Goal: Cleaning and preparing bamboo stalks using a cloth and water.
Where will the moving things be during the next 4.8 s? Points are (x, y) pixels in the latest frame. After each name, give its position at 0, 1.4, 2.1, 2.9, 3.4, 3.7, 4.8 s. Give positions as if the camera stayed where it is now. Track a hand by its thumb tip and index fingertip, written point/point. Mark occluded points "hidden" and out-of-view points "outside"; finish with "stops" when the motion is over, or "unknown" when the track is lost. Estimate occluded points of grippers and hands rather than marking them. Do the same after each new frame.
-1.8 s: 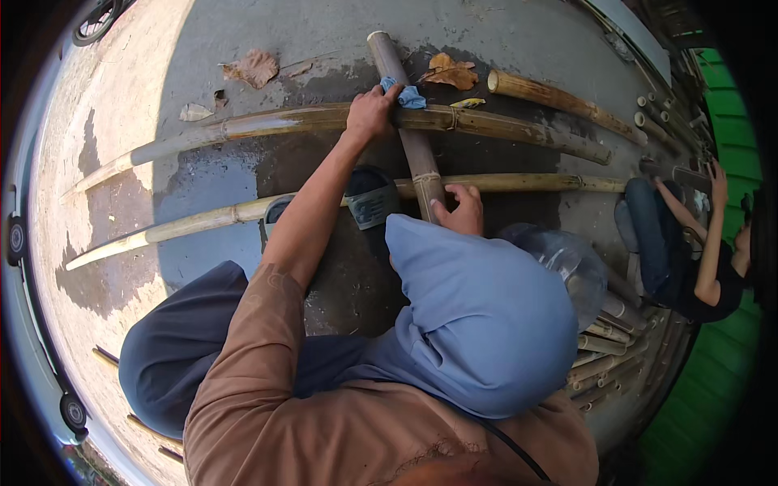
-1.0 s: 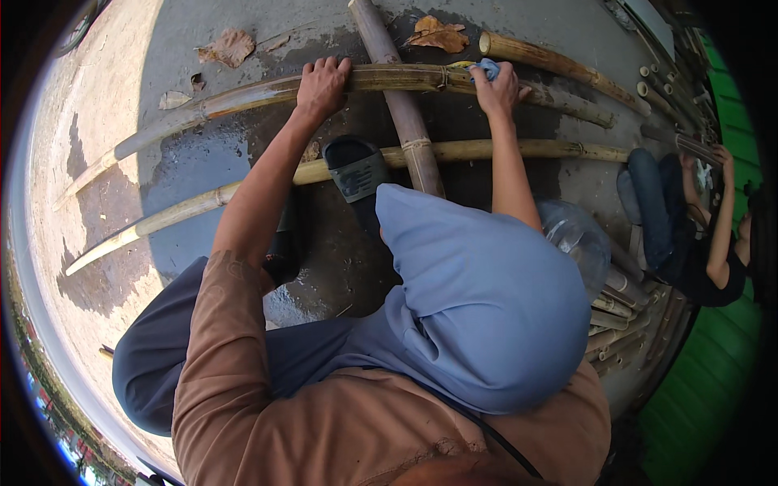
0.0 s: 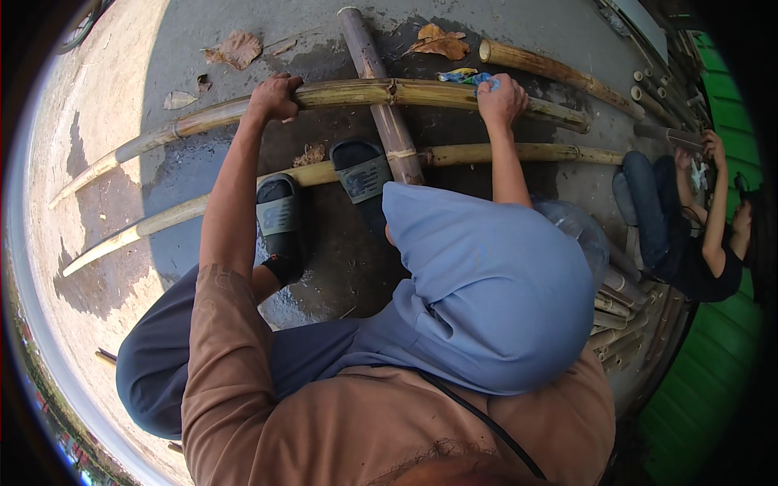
blue cloth: (474, 80) (529, 107) (471, 101) (520, 106) (540, 123) (410, 102) (498, 101)
long brownish bamboo stalk: (249, 106) (261, 99) (281, 90) (274, 97) (287, 104) (287, 101) (270, 95)
left hand: (288, 112)/(301, 85) (315, 107)/(320, 84) (240, 101)/(255, 76) (229, 110)/(232, 95) (238, 117)/(239, 97) (247, 118)/(247, 100) (236, 100)/(240, 91)
right hand: (489, 84)/(495, 81) (533, 96)/(537, 97) (482, 78)/(489, 80) (540, 93)/(541, 96) (559, 120)/(563, 124) (419, 84)/(437, 86) (511, 95)/(517, 90)

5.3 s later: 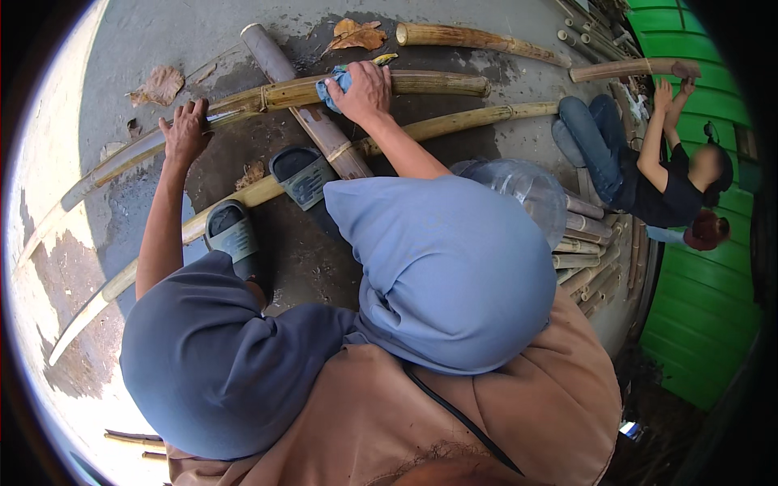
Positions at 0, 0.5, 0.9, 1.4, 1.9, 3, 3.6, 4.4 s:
blue cloth: (333, 89) (385, 77) (443, 78) (308, 85) (430, 53) (295, 91) (264, 103) (255, 109)
long brownish bamboo stalk: (213, 115) (215, 114) (212, 119) (207, 123) (181, 134) (199, 114) (205, 109) (199, 111)
left hand: (206, 134)/(205, 103) (201, 127)/(204, 106) (200, 139)/(205, 110) (200, 142)/(203, 113) (192, 143)/(190, 112) (210, 130)/(209, 110) (215, 124)/(217, 102) (205, 125)/(210, 102)
right hand: (347, 75)/(362, 69) (390, 68)/(396, 64) (452, 74)/(464, 65) (248, 115)/(262, 97) (430, 43)/(437, 39) (297, 85)/(303, 78) (268, 89)/(260, 84) (256, 101)/(258, 92)

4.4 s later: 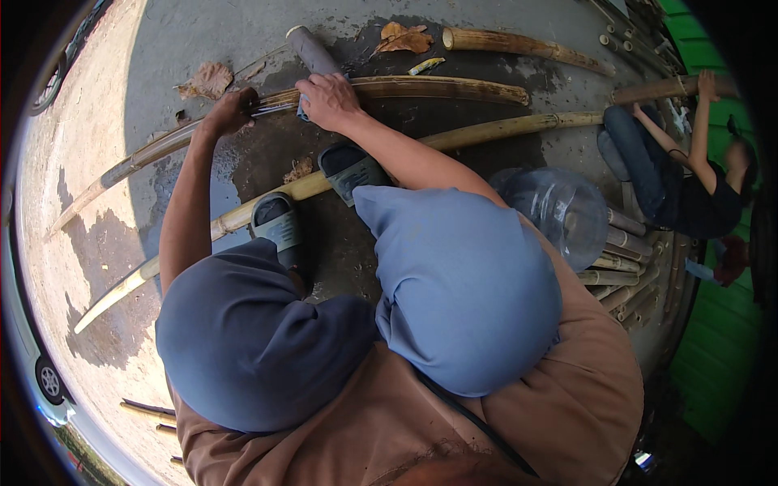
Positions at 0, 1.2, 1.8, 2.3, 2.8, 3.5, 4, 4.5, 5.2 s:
blue cloth: (303, 108) (479, 85) (464, 86) (446, 80) (413, 52) (355, 70) (432, 48) hidden hidden
long brownish bamboo stalk: (247, 108) (262, 116) (266, 103) (246, 122) (270, 127) (265, 146) (237, 174) (220, 198) (223, 181)
left hand: (253, 122)/(257, 100) (253, 123)/(254, 103) (241, 127)/(246, 98) (223, 132)/(229, 117) (258, 147)/(260, 126) (265, 162)/(260, 137) (201, 235)/(182, 203) (197, 231)/(189, 215) (214, 196)/(208, 172)
right hand: (304, 101)/(305, 92) (488, 81)/(495, 79) (463, 83)/(468, 82) (429, 80)/(436, 79) (391, 52)/(398, 48) (353, 63)/(357, 59) (434, 36)/(439, 33) (611, 180)/(606, 164) (480, 179)/(480, 175)

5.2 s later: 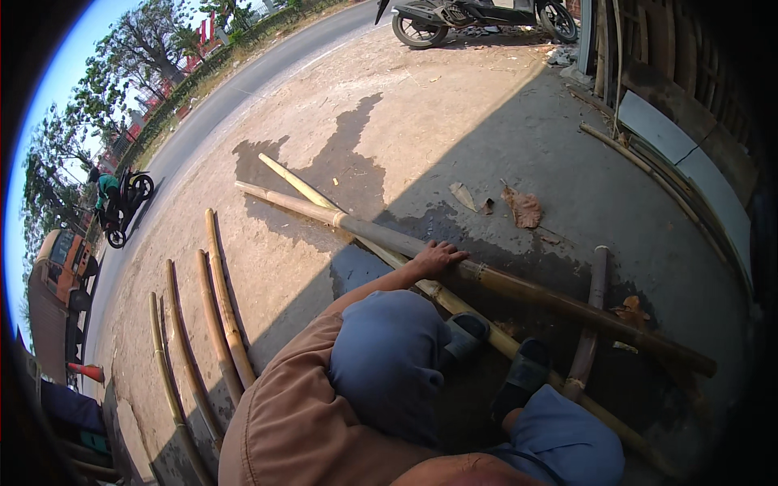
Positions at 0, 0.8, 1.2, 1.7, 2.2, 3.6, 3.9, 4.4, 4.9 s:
blue cloth: hidden outside hidden (644, 311) (610, 300) (587, 290) (646, 314) (537, 284) (567, 299)
long brownish bamboo stalk: (468, 271) (539, 296) (530, 294) (509, 288) (535, 298) (526, 292) (534, 299) (526, 292) (535, 287)
left hand: (453, 270)/(469, 255) (458, 282)/(478, 263) (442, 280)/(462, 259) (434, 278)/(450, 258) (456, 289)/(472, 269) (456, 288)/(473, 270) (466, 297)/(479, 268) (463, 287)/(468, 265) (465, 277)/(481, 260)
right hand: (569, 448)/(572, 446) outside unknown

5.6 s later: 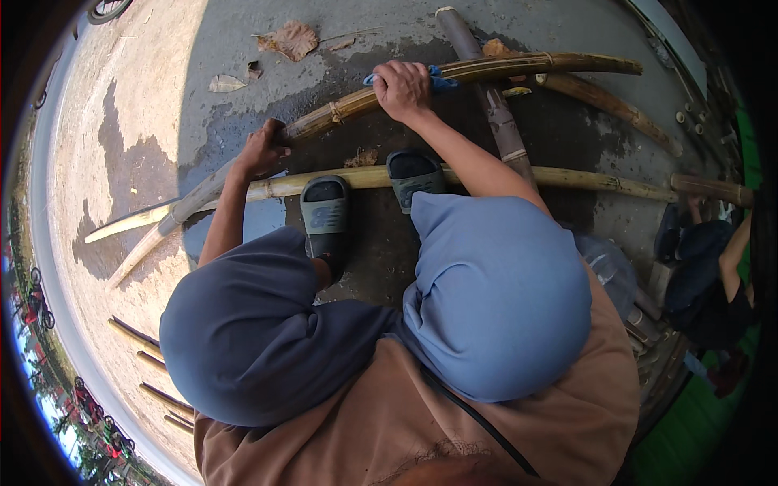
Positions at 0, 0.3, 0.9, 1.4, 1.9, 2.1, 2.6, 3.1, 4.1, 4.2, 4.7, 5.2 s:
blue cloth: (432, 79) (383, 74) (392, 84) (342, 105) (516, 54) (363, 90) (541, 56) (346, 99) (505, 42) (496, 41) (383, 88) (340, 106)
left hand: (288, 154)/(284, 128) (288, 151)/(284, 127) (298, 141)/(287, 116) (294, 156)/(288, 133) (294, 157)/(286, 136) (292, 155)/(285, 134) (296, 157)/(283, 131) (282, 156)/(274, 136) (280, 143)/(276, 127) (283, 145)/(276, 128) (296, 165)/(293, 144) (294, 149)/(288, 129)
right hand: (382, 79)/(383, 75) (395, 74)/(395, 65) (339, 87)/(342, 77) (339, 102)/(343, 91) (510, 54)/(515, 50) (376, 90)/(378, 83) (523, 52)/(530, 50) (357, 101)/(356, 87) (493, 43)/(500, 37) (483, 45)/(491, 39) (395, 89)/(397, 81) (358, 106)/(357, 94)

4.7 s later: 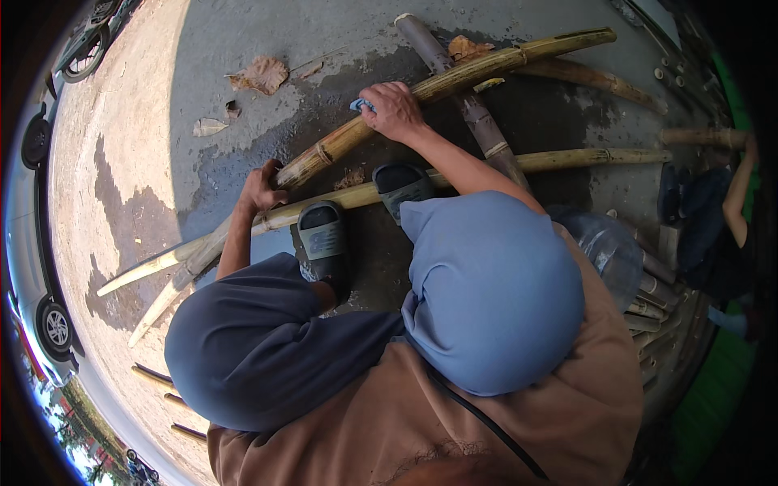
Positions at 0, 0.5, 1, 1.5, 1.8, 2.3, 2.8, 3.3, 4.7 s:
blue cloth: (362, 106) (324, 130) (478, 52) (416, 67) (445, 54) (471, 58) (328, 133) (413, 84) (472, 58)
long brownish bamboo stalk: (349, 135) (347, 126) (346, 128) (342, 123) (344, 121) (351, 127) (348, 131) (353, 132) (334, 154)
left hand: (290, 193)/(285, 172) (287, 177)/(279, 159) (295, 179)/(282, 155) (286, 182)/(280, 155) (287, 171)/(282, 147) (279, 159)/(277, 157) (286, 184)/(277, 164) (286, 198)/(290, 177) (280, 214)/(267, 195)
right hand: (374, 105)/(376, 97) (340, 127)/(338, 116) (477, 57)/(481, 48) (426, 68)/(426, 59) (450, 57)/(452, 50) (471, 62)/(473, 53) (340, 132)/(335, 119) (402, 91)/(408, 73) (469, 62)/(471, 56)

